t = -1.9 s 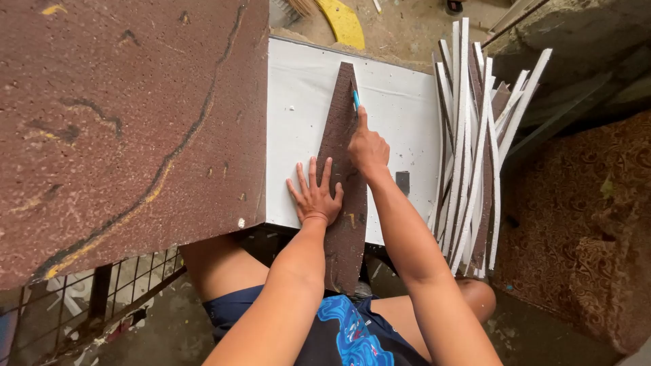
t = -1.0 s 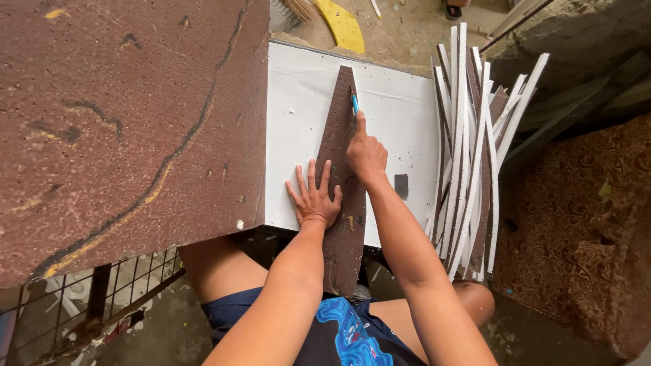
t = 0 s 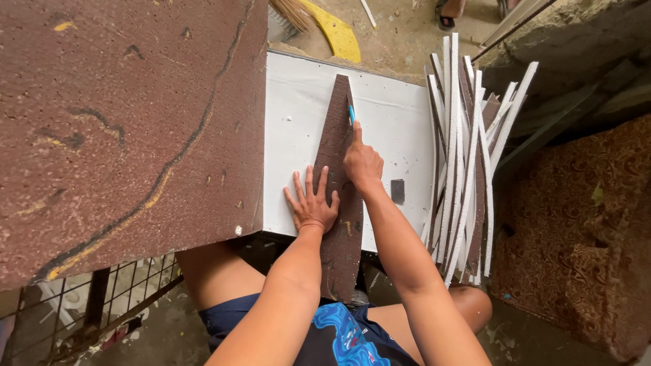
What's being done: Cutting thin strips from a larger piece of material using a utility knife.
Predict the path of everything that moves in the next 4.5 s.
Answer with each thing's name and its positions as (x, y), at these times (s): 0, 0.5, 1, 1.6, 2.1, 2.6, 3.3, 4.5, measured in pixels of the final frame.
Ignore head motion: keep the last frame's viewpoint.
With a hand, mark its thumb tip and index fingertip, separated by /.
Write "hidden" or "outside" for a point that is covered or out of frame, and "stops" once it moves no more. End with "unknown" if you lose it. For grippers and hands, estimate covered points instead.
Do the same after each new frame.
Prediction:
blue utility knife: (352, 115) (352, 117) (354, 121) (354, 122) (353, 122) (354, 124) (354, 128) (355, 136)
right hand: (356, 149)/(355, 125) (356, 151)/(356, 127) (357, 155)/(356, 131) (357, 158)/(356, 133) (357, 157)/(356, 134) (356, 157)/(356, 134) (358, 161)/(357, 139) (356, 170)/(357, 146)

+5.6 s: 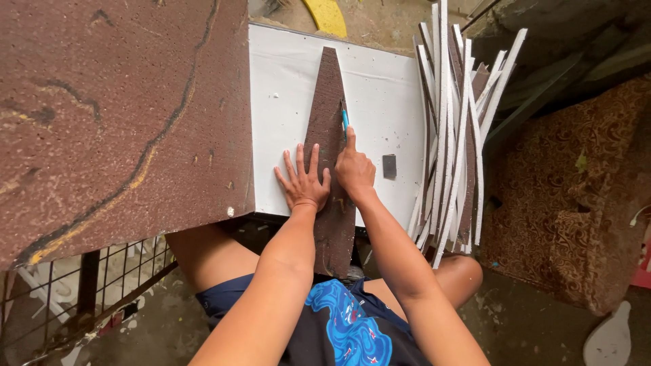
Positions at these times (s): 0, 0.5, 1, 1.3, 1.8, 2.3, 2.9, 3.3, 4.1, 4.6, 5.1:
tapered brown foam piece: (330, 165) (330, 172) (337, 162) (335, 154) (334, 150) stops
blue utility knife: (345, 120) (347, 129) (356, 122) (354, 113) (352, 102) (353, 103) (353, 106) (354, 108) (355, 116) (354, 120) (356, 124)
left hand: (326, 172)/(317, 146) (327, 175)/(318, 148) (332, 156)/(323, 136) (332, 173)/(335, 146) (336, 180)/(335, 156) stops
right hand: (346, 153)/(348, 130) (348, 156)/(348, 133) (351, 148)/(356, 121) (351, 140)/(357, 113) (353, 133)/(357, 107) (354, 136)/(357, 109) (353, 141)/(357, 113) (354, 143)/(358, 115) (354, 149)/(358, 122) (354, 152)/(359, 126) (354, 156)/(359, 130)

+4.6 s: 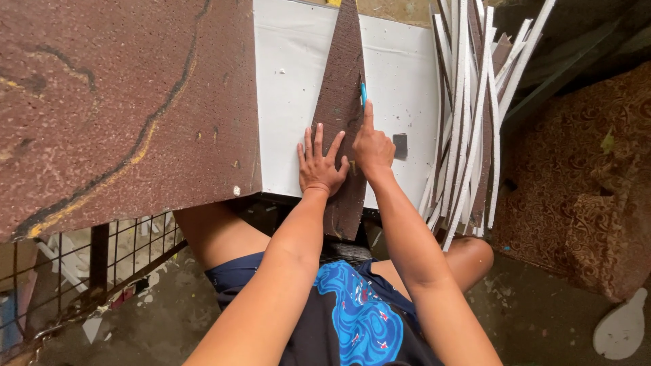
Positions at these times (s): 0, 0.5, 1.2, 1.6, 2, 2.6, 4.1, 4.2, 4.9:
tapered brown foam piece: (341, 122) (340, 123) (341, 122) (341, 123) (341, 122) (342, 122) (339, 106) stops
blue utility knife: (363, 95) (364, 99) (365, 105) (365, 110) (365, 116) (367, 126) (365, 99) stops
left hand: (345, 158)/(343, 133) (345, 159)/(343, 133) (345, 159)/(344, 133) (345, 159)/(343, 133) (346, 159)/(343, 134) (345, 160)/(336, 130) (347, 186)/(334, 123) stops
right hand: (362, 130)/(368, 101) (362, 134)/(368, 106) (363, 139)/(369, 111) (362, 145)/(368, 116) (362, 150)/(369, 122) (361, 155)/(371, 128) (363, 134)/(369, 106) (363, 134)/(369, 106) (363, 139)/(369, 111)

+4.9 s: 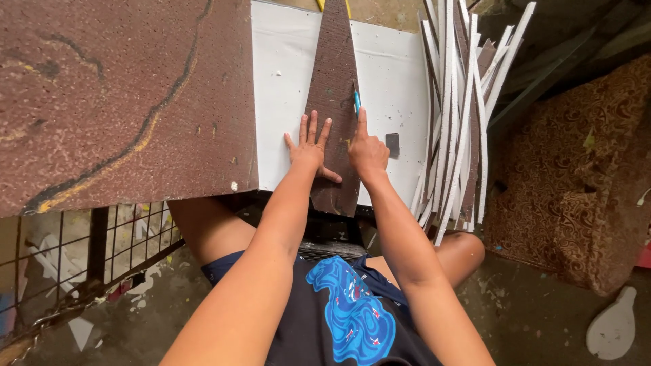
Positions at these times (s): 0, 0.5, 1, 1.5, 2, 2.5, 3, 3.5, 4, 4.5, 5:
blue utility knife: (357, 102) (358, 106) (359, 112) (359, 117) (360, 122) (360, 127) (362, 131) (362, 136) (363, 140) (364, 150) (366, 160)
left hand: (342, 182)/(328, 121) (342, 182)/(328, 121) (342, 183)/(329, 121) (341, 183)/(328, 120) (342, 183)/(329, 121) (342, 182)/(329, 120) (342, 183)/(329, 121) (342, 183)/(329, 120) (342, 183)/(329, 121) (342, 181)/(329, 119) (332, 194)/(323, 160)
right hand: (356, 136)/(361, 109) (357, 140)/(361, 113) (358, 145)/(362, 119) (357, 151)/(363, 124) (359, 155)/(363, 128) (360, 160)/(364, 133) (361, 165)/(366, 139) (361, 169)/(366, 143) (360, 173)/(366, 148) (361, 175)/(368, 150) (363, 184)/(376, 156)

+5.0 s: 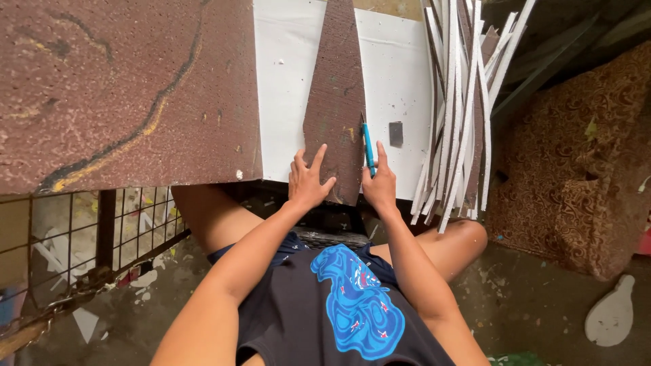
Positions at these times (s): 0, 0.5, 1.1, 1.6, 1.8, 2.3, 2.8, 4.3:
tapered brown foam piece: (336, 91) (333, 74) stops
blue utility knife: (368, 145) (366, 121) (361, 109) (360, 111) (361, 112) (361, 116) (361, 119) (361, 128)
left hand: (334, 180)/(324, 146) (339, 165)/(336, 120) (343, 172)/(332, 110) stops
right hand: (365, 170)/(378, 141) (363, 146)/(369, 118) (359, 138)/(365, 114) (357, 141)/(363, 115) (358, 143)/(364, 117) (359, 148)/(364, 121) (358, 152)/(363, 124) (359, 159)/(365, 133)

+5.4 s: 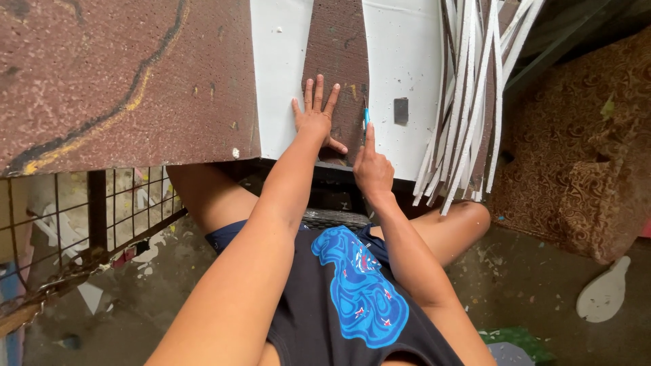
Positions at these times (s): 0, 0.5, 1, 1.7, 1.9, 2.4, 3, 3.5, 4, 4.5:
tapered brown foam piece: (337, 51) (338, 50) (341, 35) (340, 37) stops
blue utility knife: (366, 117) (368, 126) (373, 109) (372, 103) (371, 107) (371, 112) (371, 117) (371, 123) (370, 128) (370, 134)
left hand: (346, 154)/(336, 85) (339, 174)/(346, 124) (341, 154)/(346, 108) (349, 145)/(345, 95) (348, 144)/(344, 94) (345, 150)/(344, 95) stops
right hand: (361, 151)/(370, 122) (363, 151)/(372, 124) (370, 138)/(378, 111) (365, 134)/(375, 109) (365, 139)/(375, 113) (367, 145)/(375, 119) (366, 151)/(375, 126) (365, 156)/(374, 130) (364, 161)/(374, 135) (364, 166)/(374, 141)

